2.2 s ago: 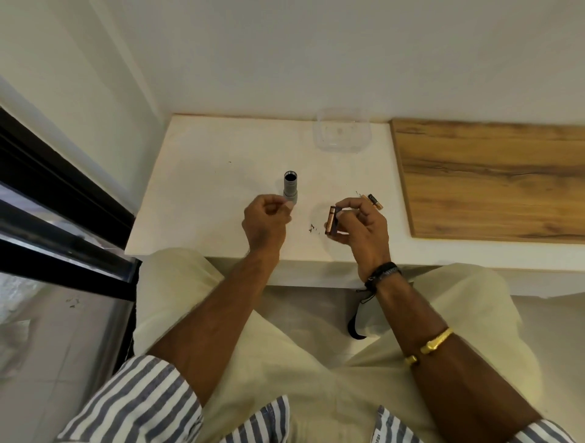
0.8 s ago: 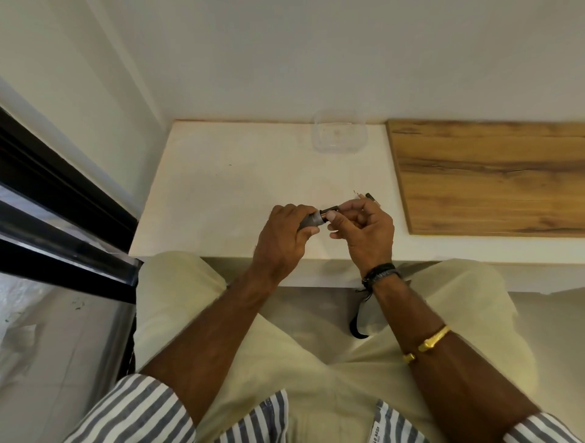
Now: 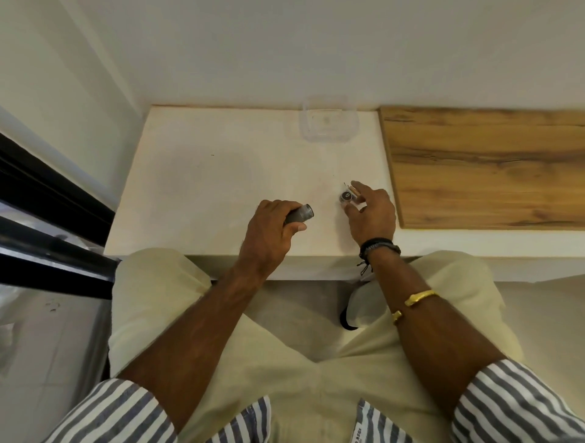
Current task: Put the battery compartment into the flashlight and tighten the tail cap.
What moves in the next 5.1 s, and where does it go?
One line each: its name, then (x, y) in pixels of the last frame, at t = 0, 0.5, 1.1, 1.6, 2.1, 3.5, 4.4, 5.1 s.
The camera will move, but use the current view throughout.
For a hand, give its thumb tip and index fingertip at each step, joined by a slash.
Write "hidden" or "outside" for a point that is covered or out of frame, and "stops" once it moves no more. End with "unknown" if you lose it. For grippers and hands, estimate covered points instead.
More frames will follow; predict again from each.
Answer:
silver flashlight body: (295, 216) (296, 216) (297, 218) (296, 222) (298, 221) (297, 223) (303, 228) (303, 227)
silver flashlight tail cap: (346, 196) (342, 195) (316, 214) (312, 220) (314, 220) (313, 222) stops
left hand: (301, 222)/(297, 207) (300, 222)/(298, 208) (301, 223)/(300, 209) (299, 225)/(299, 212) (301, 227)/(300, 214) (301, 228)/(300, 216) (306, 233)/(307, 219) (305, 230)/(305, 216)
right hand: (346, 200)/(353, 184) (338, 200)/(345, 191) (319, 219)/(318, 205) (313, 216)/(313, 212) (314, 217)/(317, 204) (315, 221)/(316, 215) (319, 208)/(326, 240) (316, 212)/(322, 227)

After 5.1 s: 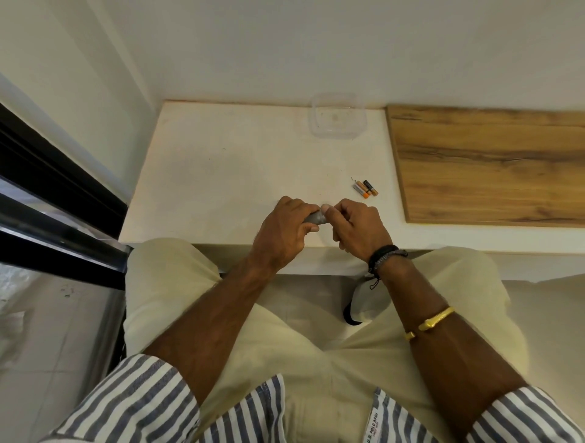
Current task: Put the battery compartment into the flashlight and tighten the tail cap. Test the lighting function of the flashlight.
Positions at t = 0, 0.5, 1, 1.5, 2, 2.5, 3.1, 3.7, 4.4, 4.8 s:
silver flashlight body: (312, 218) (314, 217) (311, 213) (333, 217) (340, 211) (340, 211) (339, 209) (360, 176) (368, 180) (357, 185)
silver flashlight tail cap: (325, 216) (336, 211) (347, 206) (357, 202) (370, 205) (370, 206) (369, 201) (372, 186) (379, 189) (387, 188)
left hand: (314, 221)/(314, 208) (312, 220)/(316, 215) (319, 217)/(317, 198) (254, 179)/(284, 185) (241, 175)/(286, 184) (242, 177)/(286, 185) (247, 177)/(287, 185) (233, 179)/(270, 181) (229, 180)/(266, 181) (231, 179)/(271, 182)
right hand: (325, 204)/(330, 219) (326, 198)/(337, 225) (325, 198)/(330, 208) (356, 197)/(346, 197) (367, 202)/(360, 198) (367, 202)/(361, 199) (371, 192)/(358, 193) (346, 181)/(358, 168) (354, 188)/(362, 171) (364, 180)/(370, 173)

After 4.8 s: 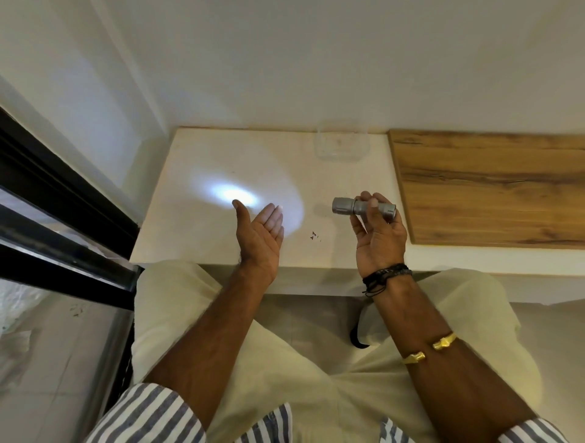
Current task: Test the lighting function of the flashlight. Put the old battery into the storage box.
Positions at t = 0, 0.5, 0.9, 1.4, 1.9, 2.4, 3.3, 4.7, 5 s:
silver flashlight body: (362, 207) (365, 225) (362, 229) (353, 227) (323, 224) (307, 207) (283, 123) stops
silver flashlight tail cap: (391, 211) (393, 216) (391, 223) (377, 214) (335, 211) (315, 195) (282, 109) (281, 103) (281, 103)
left hand: (240, 202)/(278, 204) (253, 200)/(292, 211) (255, 203)/(293, 211) (312, 221)/(300, 209) (318, 239)/(310, 222) (307, 220)/(302, 207) (266, 132)/(278, 125) (306, 166)/(307, 159) (354, 202)/(355, 192)
right hand: (369, 203)/(374, 196) (394, 212)/(377, 207) (388, 219)/(377, 216) (374, 208)/(363, 211) (321, 213)/(320, 205) (305, 212)/(310, 195) (279, 123)/(283, 111) (345, 149)/(346, 143) (382, 195)/(381, 190)

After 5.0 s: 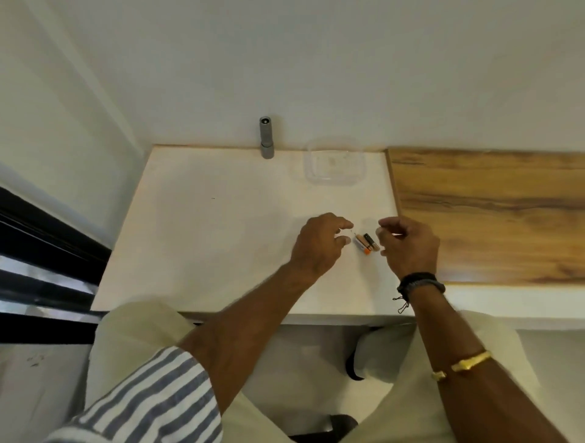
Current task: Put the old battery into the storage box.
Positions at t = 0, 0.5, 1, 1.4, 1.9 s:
pair of orange and silver batteries: (363, 244) (363, 248) (356, 250) (343, 190) (336, 162)
black and copper battery: (371, 242) (374, 240) (367, 244) (355, 188) (341, 159)
left hand: (348, 238)/(349, 225) (361, 246)/(362, 244) (351, 252)/(349, 248) (344, 191)/(339, 189) (335, 161)/(328, 154)
right hand: (379, 229)/(379, 223) (374, 244)/(374, 238) (371, 246)/(369, 242) (358, 192)/(356, 188) (352, 153)/(349, 152)

